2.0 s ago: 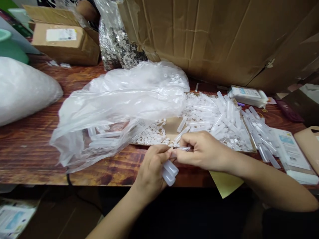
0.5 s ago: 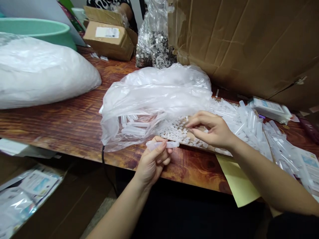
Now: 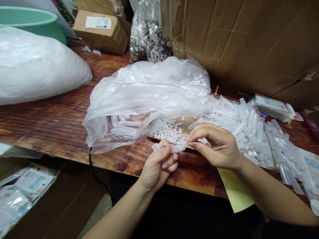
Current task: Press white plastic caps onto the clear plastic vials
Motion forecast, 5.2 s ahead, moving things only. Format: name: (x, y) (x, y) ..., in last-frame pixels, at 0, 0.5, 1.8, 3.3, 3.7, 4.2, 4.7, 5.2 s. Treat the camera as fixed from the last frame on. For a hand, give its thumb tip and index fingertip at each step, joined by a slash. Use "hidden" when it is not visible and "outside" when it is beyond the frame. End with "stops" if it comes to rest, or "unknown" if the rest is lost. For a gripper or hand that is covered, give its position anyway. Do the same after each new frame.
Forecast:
clear plastic vial: (172, 149) (174, 150) (164, 145) (164, 160) (166, 162) (164, 161) (163, 162) (161, 160)
clear plastic vial: (159, 149) (158, 151) (152, 158) (161, 145) (163, 148) (162, 146) stops
left hand: (173, 146)/(167, 152) (174, 147)/(166, 151) (161, 146)/(163, 145) (168, 139)/(170, 155) (174, 145)/(173, 160) (169, 142)/(170, 156) (169, 146)/(171, 163) (170, 147)/(170, 164)
right hand: (190, 143)/(190, 145) (191, 149)/(191, 153) (181, 125)/(178, 126) (178, 179)/(173, 180) (181, 181)/(177, 181) (177, 177)/(172, 177) (178, 174)/(179, 169) (174, 173)/(171, 182)

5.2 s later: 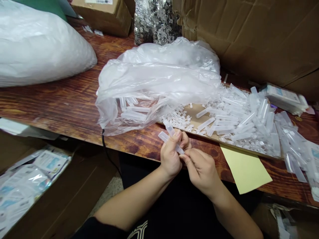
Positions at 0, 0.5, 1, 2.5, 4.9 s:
clear plastic vial: (171, 143) (183, 148) (186, 160) (189, 130) (246, 104)
clear plastic vial: (170, 130) (164, 128) (179, 136) (159, 122) (187, 115)
left hand: (180, 130)/(180, 147) (174, 128)/(176, 142) (195, 134)/(181, 147) (184, 117)/(169, 130) (185, 114)/(184, 120)
right hand: (184, 155)/(181, 163) (199, 160)/(195, 165) (196, 167)/(195, 176) (216, 131)/(215, 130) (239, 108)/(239, 104)

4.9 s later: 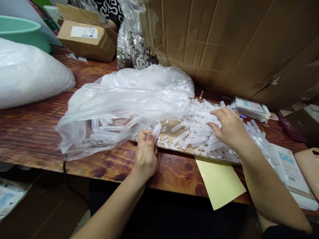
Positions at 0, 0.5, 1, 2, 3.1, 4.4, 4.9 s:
translucent plastic bag of vials: (127, 108) (127, 108) (127, 108) (127, 108) (127, 108) (117, 95) (109, 92)
clear plastic vial: (156, 133) (156, 131) (169, 141) (167, 149) (222, 105) hidden hidden
left hand: (149, 133)/(154, 138) (156, 133)/(151, 138) unknown
right hand: (208, 122)/(207, 118) (184, 140)/(182, 143) (179, 141)/(175, 139) (176, 150)/(171, 144) (225, 107)/(221, 111) (198, 108)/(192, 109) (157, 98)/(145, 96)

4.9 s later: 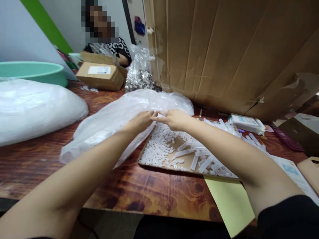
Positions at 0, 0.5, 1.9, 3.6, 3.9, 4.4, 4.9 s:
translucent plastic bag of vials: (127, 121) (128, 122) (136, 122) (126, 128) stops
clear plastic vial: hidden hidden hidden hidden (155, 150) (161, 151) (164, 160)
left hand: (159, 120)/(158, 115) (135, 146)/(139, 137) (128, 138)/(129, 130) unknown
right hand: (166, 121)/(154, 119) (149, 110)/(152, 110) (179, 138)/(176, 139) (177, 136)/(175, 137) (178, 137)/(175, 142) (178, 135)/(178, 132) (171, 154)/(174, 158)

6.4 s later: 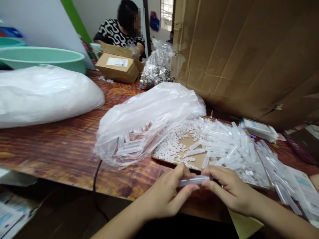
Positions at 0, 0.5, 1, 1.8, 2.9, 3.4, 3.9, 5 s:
clear plastic vial: (194, 180) (231, 137) hidden hidden hidden hidden hidden hidden
clear plastic vial: hidden hidden (176, 176) (171, 167) (168, 167) (167, 163) (174, 164) (174, 174)
left hand: (192, 187)/(192, 181) (179, 182)/(191, 174) (180, 178)/(183, 167) (171, 169)/(171, 167) (170, 166)/(170, 170) (169, 167)/(169, 166) (174, 170)/(174, 168) (176, 177)/(171, 175)
right hand: (205, 180)/(201, 182) (230, 140)/(228, 135) (188, 137)/(185, 137) (182, 162)/(181, 167) (189, 143)/(190, 144) (192, 136)/(187, 134) (182, 166)/(182, 161) (182, 173)/(185, 175)

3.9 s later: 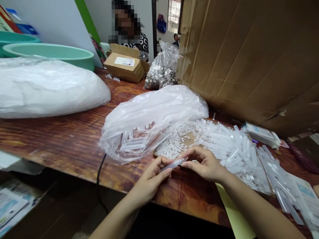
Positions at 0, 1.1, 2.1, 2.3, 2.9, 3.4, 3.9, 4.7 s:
clear plastic vial: (174, 164) (174, 173) (201, 192) (227, 162) (225, 138) hidden hidden hidden
bunch of clear plastic vials: hidden hidden hidden hidden hidden (146, 139) (180, 170) (187, 176)
left hand: (174, 170)/(174, 168) (176, 176)/(172, 175) (192, 205)/(188, 213) (157, 160)/(164, 153) (135, 144)/(144, 130) (156, 142)/(156, 128) (191, 173)/(184, 167) (194, 180)/(188, 180)
right hand: (182, 166)/(182, 161) (182, 173)/(185, 176) (204, 190)/(206, 204) (229, 164)/(225, 162) (222, 142)/(224, 138) (192, 139)/(188, 138) (197, 156)/(195, 155) (197, 174)/(198, 181)

